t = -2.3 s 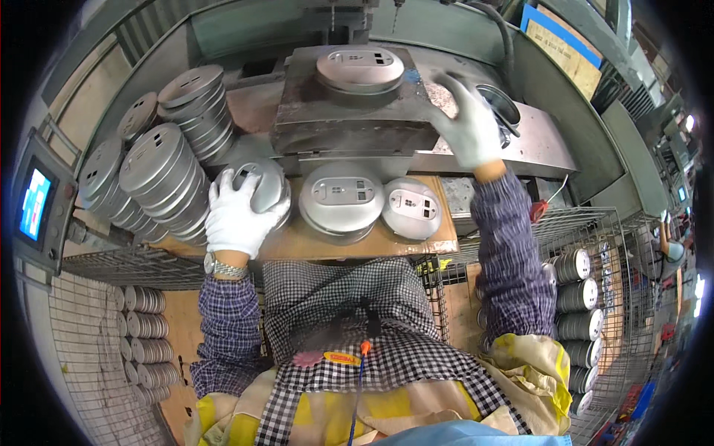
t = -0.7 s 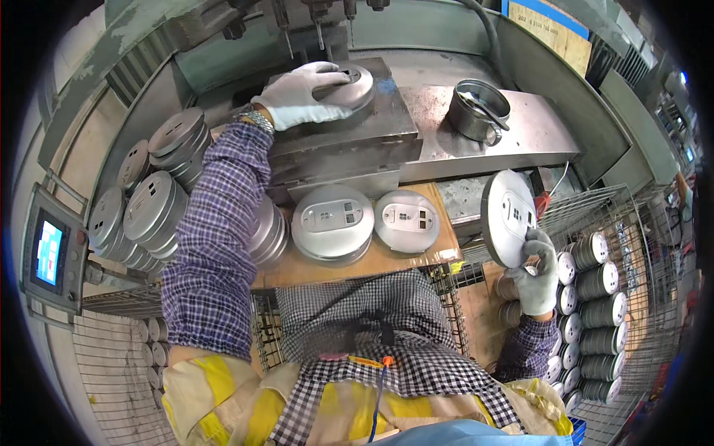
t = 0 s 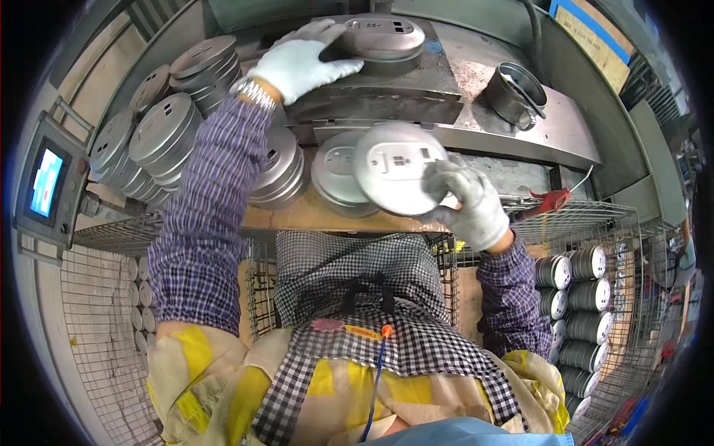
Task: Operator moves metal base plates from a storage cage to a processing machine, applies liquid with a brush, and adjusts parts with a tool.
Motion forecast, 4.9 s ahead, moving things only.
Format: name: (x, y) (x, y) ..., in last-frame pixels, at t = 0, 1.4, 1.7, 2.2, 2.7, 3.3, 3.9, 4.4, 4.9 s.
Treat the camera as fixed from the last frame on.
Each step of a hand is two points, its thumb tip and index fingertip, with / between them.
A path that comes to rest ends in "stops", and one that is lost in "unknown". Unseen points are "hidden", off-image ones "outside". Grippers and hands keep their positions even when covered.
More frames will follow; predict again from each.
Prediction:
oval metal base plate: (400, 168) (359, 162) stops
black-handled brush: (524, 96) (455, 20) (529, 118) (535, 121) (524, 98) stops
red air blow gun: (552, 201) (552, 201) (552, 201) (552, 201) (559, 191) (567, 180) (454, 41) (470, 57) (545, 197)
left hand: (353, 66)/(336, 25) (256, 220)/(248, 195) (257, 206)/(236, 184) (272, 183)/(257, 163) (289, 163)/(258, 149) (281, 190)/(269, 154) stops
right hand: (426, 219)/(433, 186) (489, 39)/(495, 33) (556, 143)/(560, 132) (565, 154)/(566, 145) (539, 118)/(556, 106) (558, 167)/(563, 156) (432, 43)/(446, 59) (454, 67)/(446, 61) (556, 180)/(577, 179)

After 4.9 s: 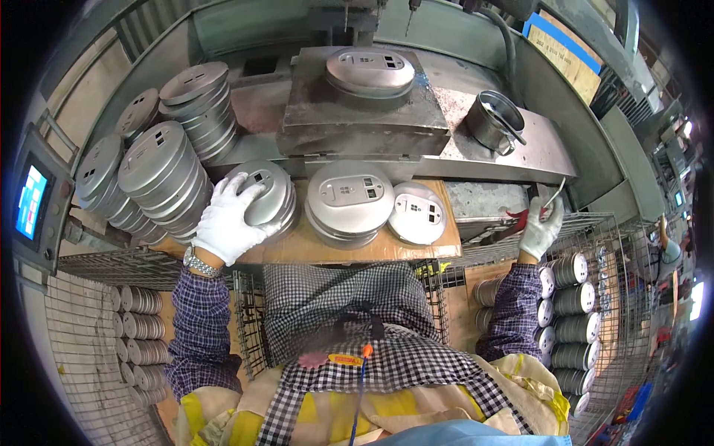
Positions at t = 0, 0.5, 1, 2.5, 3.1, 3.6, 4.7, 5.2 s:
oval metal base plate: (369, 69) (368, 69) (407, 98) (405, 198) (346, 190) stops
oval metal base plate: (260, 190) (258, 191) (253, 165) (370, 72) stops
black-handled brush: (504, 123) (504, 123) (504, 123) (504, 123) (504, 123) (508, 118) (492, 161) (521, 123)
left hand: (271, 226)/(258, 187) (275, 223)/(259, 187) (275, 197)/(254, 163) (337, 112)/(315, 69) (234, 221)/(216, 196) (251, 228)/(236, 204) (273, 217)/(243, 189) (286, 211)/(261, 179)
right hand: (536, 199)/(556, 196) (380, 98)/(390, 70) (421, 151)/(438, 115) (421, 252)/(444, 225) (371, 237)/(376, 194) (510, 126)/(517, 118) (529, 190)/(525, 179) (530, 139)/(532, 132)

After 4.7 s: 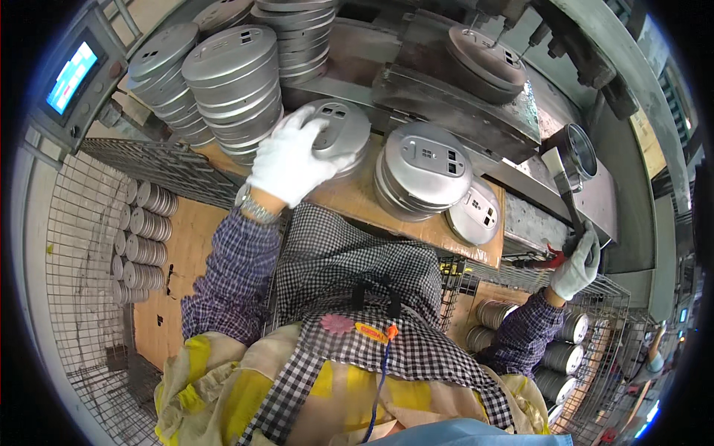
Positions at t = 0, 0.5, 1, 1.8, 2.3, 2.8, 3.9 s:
oval metal base plate: (332, 128) (349, 131) (346, 131) stops
black-handled brush: (566, 192) (600, 170) (587, 157) (583, 165) stops
red air blow gun: (551, 261) (551, 261) (551, 261) (581, 262) (579, 101) (578, 92) (580, 259)
left hand: (345, 158)/(321, 119) (358, 157)/(341, 115) (357, 163)/(339, 121) (365, 157)/(343, 117) stops
right hand: (588, 233)/(587, 221) (600, 188)/(603, 182) (593, 170)/(594, 164) (573, 248)/(582, 248) (553, 98)/(556, 108) (543, 80)/(546, 90) (571, 248)/(578, 249)

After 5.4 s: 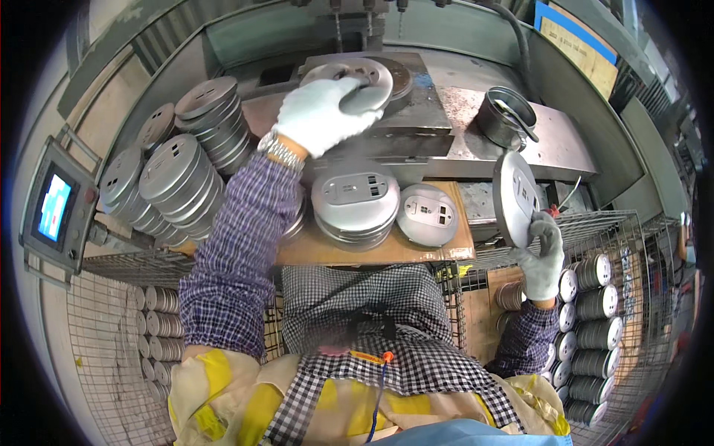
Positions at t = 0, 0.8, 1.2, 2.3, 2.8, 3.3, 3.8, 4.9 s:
oval metal base plate: (515, 200) (457, 197) (355, 187) (360, 190) stops
oval metal base plate: (348, 86) (372, 77) stops
black-handled brush: (518, 120) (518, 120) (518, 120) (425, 48) (531, 143) (530, 150) (532, 120) (514, 124)
red air blow gun: (553, 213) (553, 213) (553, 213) (553, 213) (553, 213) (553, 213) (553, 213) (542, 183)
left hand: (371, 117)/(360, 90) (347, 92)/(339, 60) (279, 182)/(267, 163) (281, 234)/(270, 212) (286, 242)/(261, 216) (287, 227)/(262, 208) (293, 224)/(278, 209) (296, 227)/(279, 204)
right hand: (507, 254)/(530, 229) (463, 256)/(485, 226) (382, 233)/(380, 194) (457, 69)/(454, 61) (559, 170)/(557, 163) (557, 178)/(555, 168) (544, 140)/(549, 128) (530, 184)/(538, 163)

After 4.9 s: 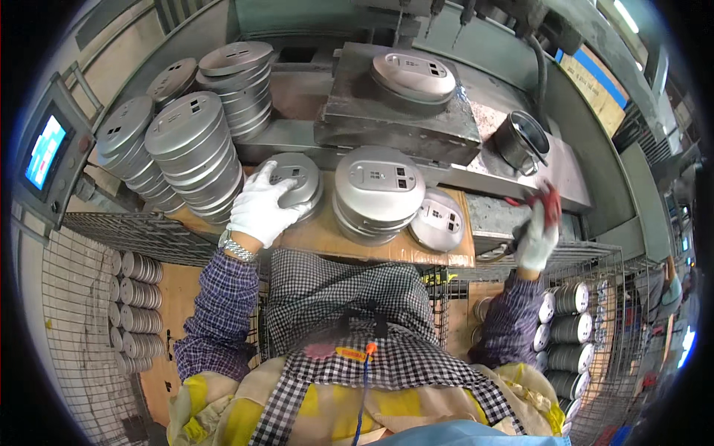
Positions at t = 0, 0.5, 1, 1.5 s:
oval metal base plate: (288, 178) (290, 180) (288, 180) (271, 178)
red air blow gun: (550, 205) (470, 102) (557, 234) (556, 238)
left hand: (304, 209)/(290, 183) (304, 209)/(290, 181) (296, 218)/(290, 183) (283, 207)/(271, 178)
right hand: (537, 204)/(547, 186) (461, 115)/(478, 122) (550, 230)/(566, 226) (424, 102)/(432, 78)

